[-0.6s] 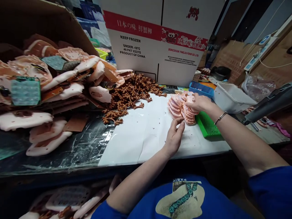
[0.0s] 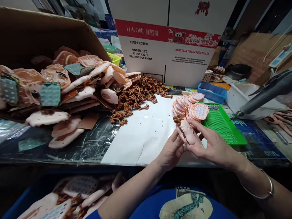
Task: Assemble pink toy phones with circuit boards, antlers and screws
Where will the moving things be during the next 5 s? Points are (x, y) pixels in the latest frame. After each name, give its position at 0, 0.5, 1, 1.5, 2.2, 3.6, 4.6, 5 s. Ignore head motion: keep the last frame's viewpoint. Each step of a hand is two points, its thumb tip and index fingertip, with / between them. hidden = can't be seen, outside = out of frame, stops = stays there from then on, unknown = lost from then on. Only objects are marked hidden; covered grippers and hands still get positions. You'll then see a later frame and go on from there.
pink toy phone body with antlers: (186, 134) (190, 136) (190, 147) (196, 144) (199, 152) (187, 150) (207, 151) (206, 150)
pink keypad front cover: (192, 133) (197, 135) hidden hidden hidden hidden hidden hidden
gray electric screwdriver: (269, 92) (269, 92) (269, 92) (269, 92) (269, 92) hidden (268, 102) (269, 100)
left hand: (183, 134)/(189, 124) (189, 140)/(191, 126) (192, 150)/(193, 140) (196, 146)/(196, 137) (196, 150)/(198, 142) (191, 139)/(192, 138) (215, 144)/(206, 140) (212, 141)/(205, 138)
right hand: (188, 145)/(184, 121) (191, 149)/(191, 122) (197, 143)/(195, 143) (201, 141)/(198, 139) (204, 150)/(202, 144) unknown

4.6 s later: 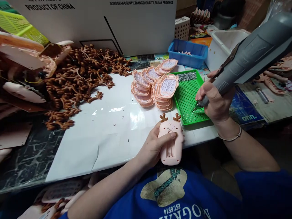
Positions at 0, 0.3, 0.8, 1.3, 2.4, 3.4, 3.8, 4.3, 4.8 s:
pink toy phone body with antlers: (171, 141) (170, 140) (170, 142) (171, 143) (172, 143) (171, 148) (173, 172) (158, 129) (157, 129)
gray electric screwdriver: (251, 56) (252, 51) (242, 75) (245, 63) (254, 69) (262, 62) (264, 59) (261, 61) (268, 54)
left hand: (178, 133)/(173, 125) (175, 130)/(172, 124) (176, 131)/(172, 124) (177, 131)/(171, 124) (174, 137)/(173, 127) (173, 139)/(174, 130) (175, 183)/(184, 166) (161, 130)/(165, 120) (160, 129)/(163, 119)
right hand: (204, 83)/(208, 77) (209, 76)/(213, 68) (187, 111)/(186, 79) (192, 106)/(188, 87) (216, 79)/(225, 62) unknown

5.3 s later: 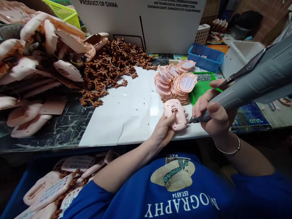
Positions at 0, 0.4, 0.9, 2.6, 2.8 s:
gray electric screwdriver: (255, 82) (249, 89) (262, 90) hidden (272, 64)
left hand: (179, 112)/(180, 109) (184, 117)/(181, 108) (187, 122)/(181, 110) (181, 115)/(180, 109) (181, 115)/(182, 110)
right hand: (209, 106)/(214, 86) (216, 100)/(223, 82) (225, 101)/(231, 80) unknown

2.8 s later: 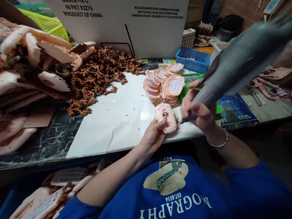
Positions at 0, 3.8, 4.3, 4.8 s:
pink toy phone body with antlers: (166, 118) outside outside outside
left hand: (169, 118)/(171, 112) outside outside outside

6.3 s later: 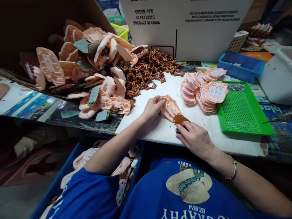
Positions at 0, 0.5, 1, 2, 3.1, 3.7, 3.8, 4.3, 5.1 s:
pink phone back shell: (170, 108) (169, 118) (167, 115) (168, 122) (171, 126) (169, 126) (170, 127) (175, 125) (177, 126)
green and brown circuit board: (181, 120) (184, 131) (188, 132) (164, 114) (165, 117) (171, 120) (172, 121) (182, 117) (182, 113)
left hand: (167, 101)/(163, 104) (166, 109)/(166, 108) (183, 136)/(189, 129) (166, 126)/(159, 108) (168, 127)/(160, 108) (171, 130)/(158, 103) (172, 131)/(159, 102) (176, 126)/(172, 105) (177, 124)/(177, 119)
right hand: (178, 133)/(178, 127) (184, 145)/(182, 142) (187, 146)/(183, 142) (176, 120)/(174, 120) (182, 124)/(181, 126) (181, 119)/(175, 113) (180, 120)/(173, 113) (183, 120)/(184, 118) (181, 115)/(184, 115)

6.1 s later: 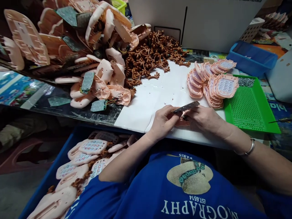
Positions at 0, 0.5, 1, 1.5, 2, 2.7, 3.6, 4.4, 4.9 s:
green and brown circuit board: (186, 108) (190, 113) (192, 112) (201, 105) (202, 111) (199, 124) (188, 107) stops
left hand: (177, 115)/(181, 114) (179, 117)/(188, 114) (180, 118)/(187, 113) (187, 121)/(186, 110) (188, 119)/(186, 119) (186, 119)/(186, 121) stops
right hand: (188, 117)/(182, 115) (186, 119)/(184, 118) (190, 116)/(190, 113) (199, 110)/(199, 110) (201, 115)/(200, 113) (202, 125)/(198, 124) (190, 109)/(188, 108) stops

